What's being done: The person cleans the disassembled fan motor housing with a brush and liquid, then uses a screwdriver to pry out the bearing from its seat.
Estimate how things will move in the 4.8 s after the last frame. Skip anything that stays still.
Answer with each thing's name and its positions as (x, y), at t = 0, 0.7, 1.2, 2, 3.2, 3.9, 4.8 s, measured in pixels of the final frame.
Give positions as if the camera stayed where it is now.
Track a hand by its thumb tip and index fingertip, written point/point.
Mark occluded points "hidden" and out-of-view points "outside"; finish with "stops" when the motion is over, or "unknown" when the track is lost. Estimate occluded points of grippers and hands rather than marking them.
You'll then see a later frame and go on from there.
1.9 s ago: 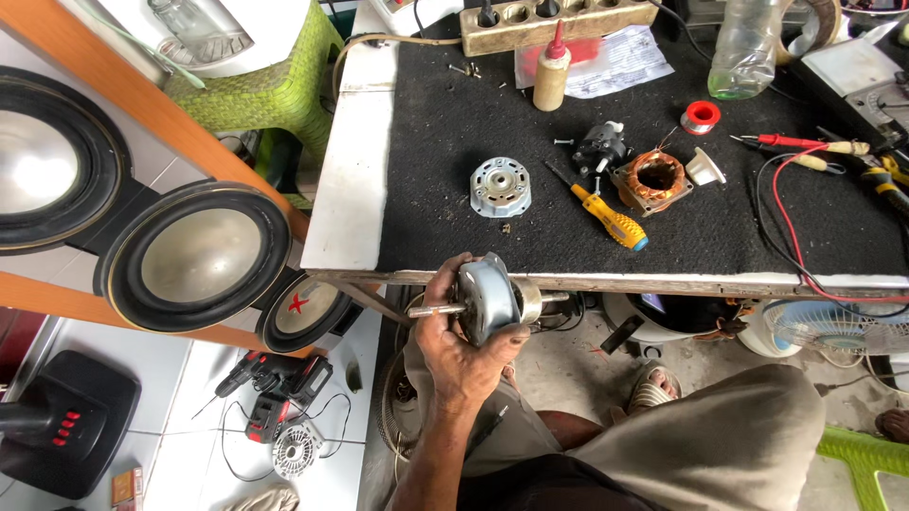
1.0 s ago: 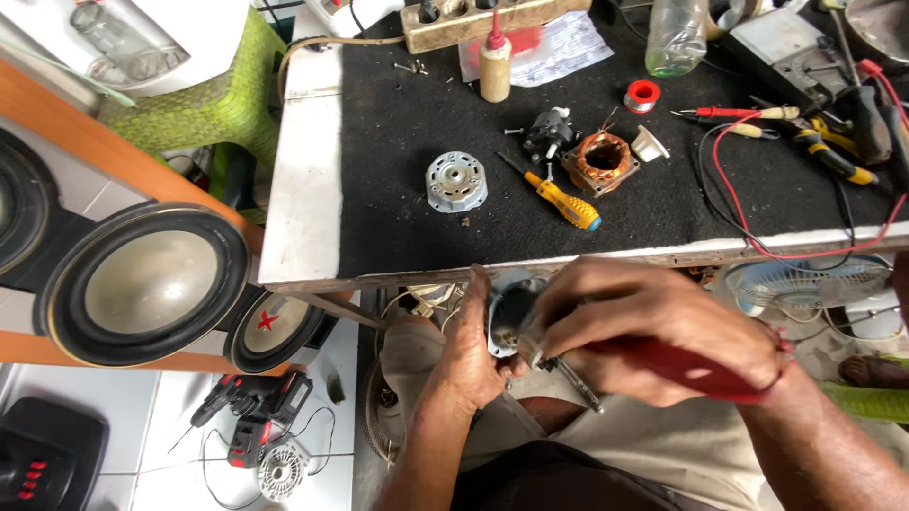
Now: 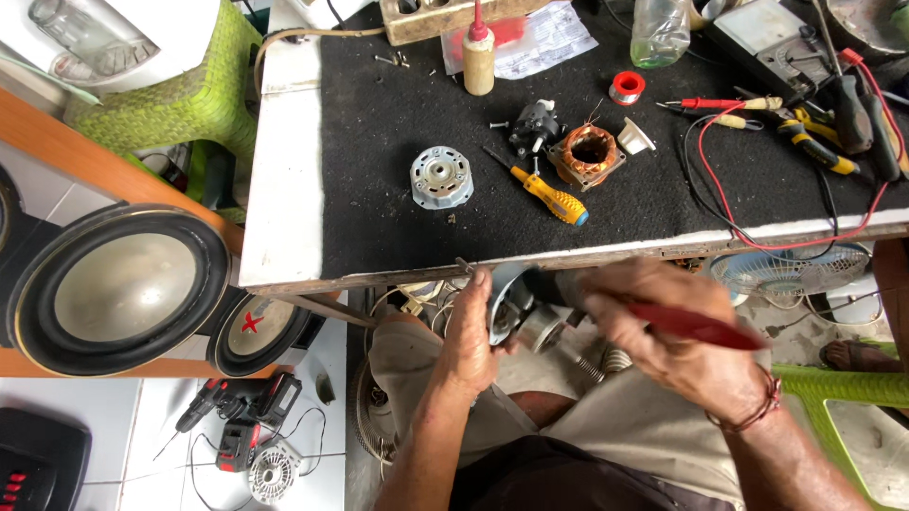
grey motor housing with rotor and shaft: (513, 308) (510, 293) (510, 296) (514, 305) (491, 295) (444, 241) (489, 280)
red-handled paintbrush: (653, 314) (570, 386) (568, 397) (610, 302) (550, 392) (671, 393) (557, 360)
left hand: (477, 274)/(515, 299) (485, 279)/(505, 261) (475, 281)/(514, 269) (481, 278)/(528, 267) (470, 301)/(479, 265) (469, 254)/(421, 211) (442, 276)/(507, 253)
right hand: (592, 308)/(584, 291) (542, 367)/(525, 349) (537, 375)/(523, 359) (569, 307)/(559, 299) (512, 391)/(504, 345) (639, 383)/(633, 366) (539, 368)/(528, 339)

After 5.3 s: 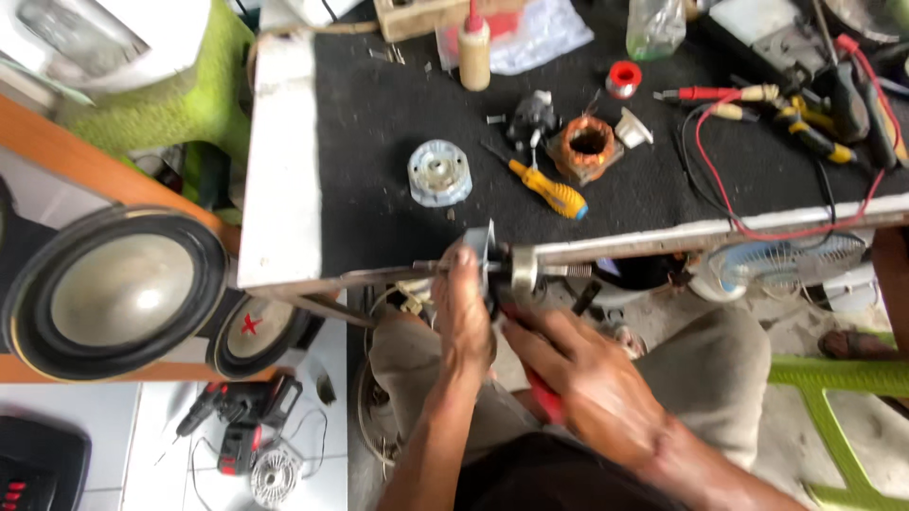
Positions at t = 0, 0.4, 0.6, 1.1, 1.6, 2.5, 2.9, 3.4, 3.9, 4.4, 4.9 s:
grey motor housing with rotor and shaft: (489, 265) (505, 279) (518, 292) (504, 292) (475, 282) (478, 289) (514, 291) (499, 283) (485, 285) stops
red-handled paintbrush: (537, 372) (626, 331) (605, 334) (651, 301) (588, 398) (594, 357) (632, 320) (660, 275) (699, 352) (670, 395) (545, 392)
left hand: (460, 252)/(488, 243) (472, 267)/(516, 250) (491, 263)/(538, 286) (472, 264)/(517, 260) (431, 274)/(476, 240) (434, 286)/(471, 251) (475, 270)/(520, 246) (457, 263)/(522, 262) (438, 271)/(489, 236) (436, 279)/(483, 239) (449, 284)/(485, 245)
right hand: (532, 361)/(505, 319) (616, 351)/(571, 326) (577, 344)/(551, 333) (622, 308)/(602, 297) (566, 412)/(552, 374) (558, 350)/(547, 342) (600, 323)/(595, 301) (596, 271)/(603, 267) (677, 350)/(695, 319) (660, 395)/(650, 373) (524, 429)/(549, 400)

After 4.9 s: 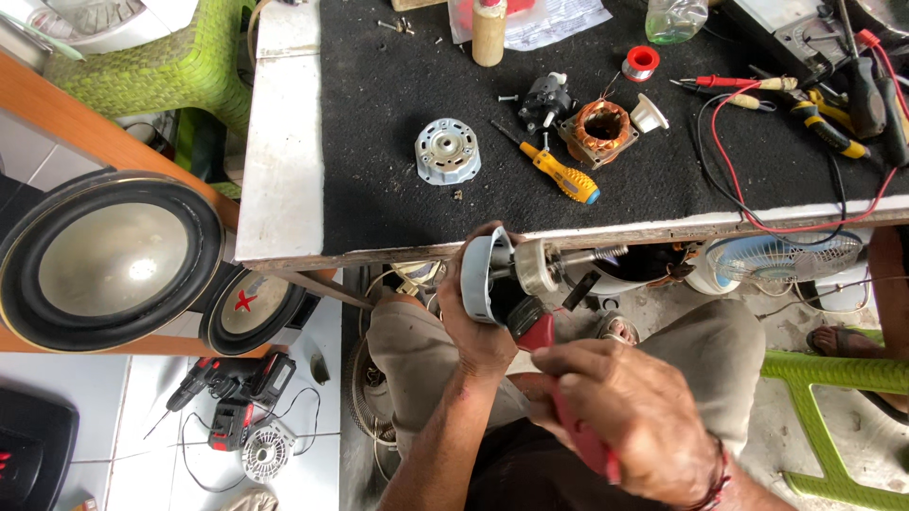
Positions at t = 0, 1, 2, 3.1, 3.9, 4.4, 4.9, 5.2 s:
grey motor housing with rotor and shaft: (493, 274) (472, 272) (486, 283) (499, 286) (492, 278) (491, 270) (490, 280) (492, 286)
red-handled paintbrush: (558, 380) (685, 332) (679, 333) (705, 288) (683, 339) (625, 358) (677, 349) (673, 367)
left hand: (460, 268)/(498, 230) (424, 268)/(463, 237) (443, 270)/(471, 256) (472, 267)/(530, 279) (457, 260)/(513, 271) (453, 259)/(490, 273) (444, 275)/(481, 256) (450, 280)/(483, 254)
right hand: (535, 417)/(563, 388) (731, 369)/(726, 348) (641, 319)/(657, 307) (678, 299)/(681, 278) (655, 343)/(650, 325) (618, 372)/(613, 366) (653, 352)/(657, 332) (641, 358)/(649, 343)

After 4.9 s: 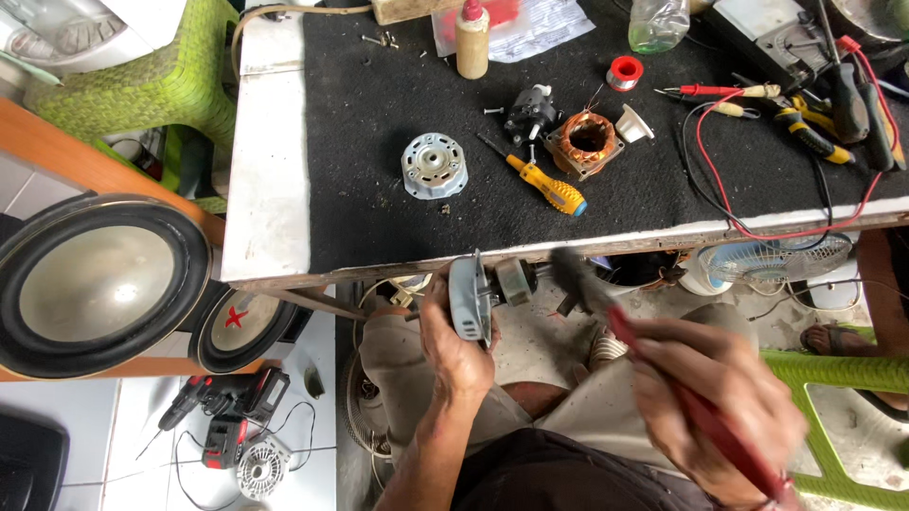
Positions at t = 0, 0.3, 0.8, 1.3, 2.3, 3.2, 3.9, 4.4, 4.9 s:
grey motor housing with rotor and shaft: (477, 295) (479, 302) (473, 304) (460, 299) (479, 309) (486, 314) (475, 316) (484, 317) (483, 315)
red-handled paintbrush: (660, 369) (656, 389) (667, 394) (696, 322) (601, 333) (586, 338) (575, 357) (590, 353) (602, 348)
left hand: (430, 292)/(467, 271) (436, 297)/(469, 269) (429, 296)/(466, 271) (420, 289)/(463, 302) (440, 288)/(482, 270) (468, 305)/(493, 306) (453, 312)/(486, 285) (467, 309)/(468, 342) (460, 310)/(469, 341)
right hand: (636, 372)/(640, 351) (625, 379)/(632, 364) (637, 391)/(647, 372) (661, 310)/(644, 299) (579, 334)/(583, 333) (560, 344)/(567, 334) (551, 352)/(552, 343) (565, 346)/(565, 332) (571, 343)/(576, 334)

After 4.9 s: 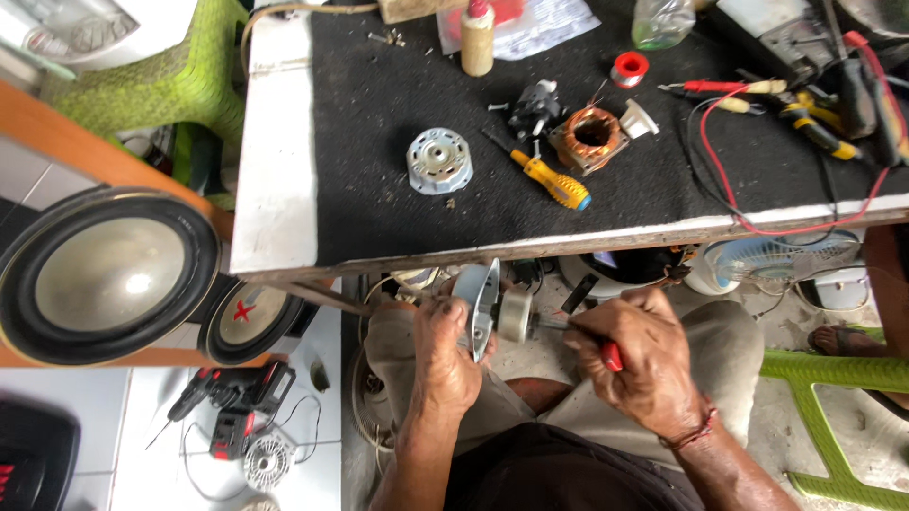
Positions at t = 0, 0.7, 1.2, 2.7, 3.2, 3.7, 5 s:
grey motor housing with rotor and shaft: (484, 308) (479, 309) (476, 312) (490, 313) (425, 277) (405, 188) (394, 190)
red-handled paintbrush: (602, 341) (590, 334) (584, 331) (579, 337) (604, 328) (583, 340) (581, 351)
left hand: (461, 303)/(471, 334) (455, 308)/(483, 284) (459, 308)/(481, 278) (479, 315)/(501, 298) (427, 309)/(416, 241) (434, 216)/(383, 159) (379, 201)/(358, 165)
right hand: (571, 335)/(576, 327) (560, 336)/(566, 322) (553, 340)/(561, 341) (550, 346)/(561, 348) (587, 341)/(578, 311) (567, 360)/(562, 321) (562, 374)/(555, 345)

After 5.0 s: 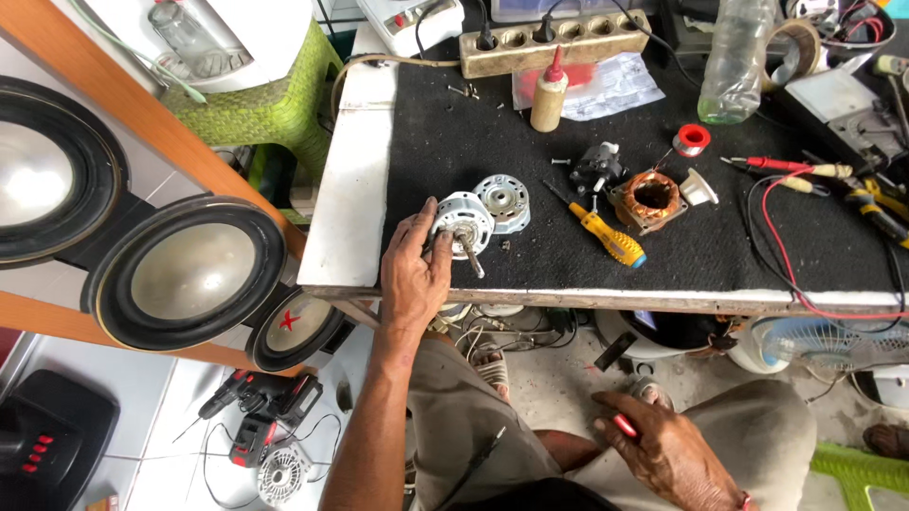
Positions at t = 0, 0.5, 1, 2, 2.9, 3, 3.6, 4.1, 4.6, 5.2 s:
grey motor housing with rotor and shaft: (462, 226) (462, 224) (464, 225) (460, 220) (412, 199) (406, 206) (435, 224) (478, 246) (469, 241) (454, 222)
red-handled paintbrush: (621, 409) (621, 409) (641, 424) (569, 255) (553, 313) (567, 290) (703, 298) (679, 270) (722, 204) (718, 187)
left hand: (447, 234)/(432, 200) (445, 228)/(438, 196) (455, 223)/(437, 200) (463, 260)/(434, 190) (421, 242)/(365, 192) (413, 249)/(360, 203) (438, 269)/(395, 211) (468, 261)/(444, 225) (461, 267)/(448, 244) (450, 254)/(428, 237)
right hand: (600, 430)/(594, 399) (604, 428)/(598, 397) (619, 431)/(607, 394) (549, 249)/(554, 235) (534, 319)/(518, 309) (554, 300)/(546, 287) (675, 297)/(677, 280) (691, 293)/(680, 281) (705, 220)/(711, 196) (645, 277)/(636, 270)

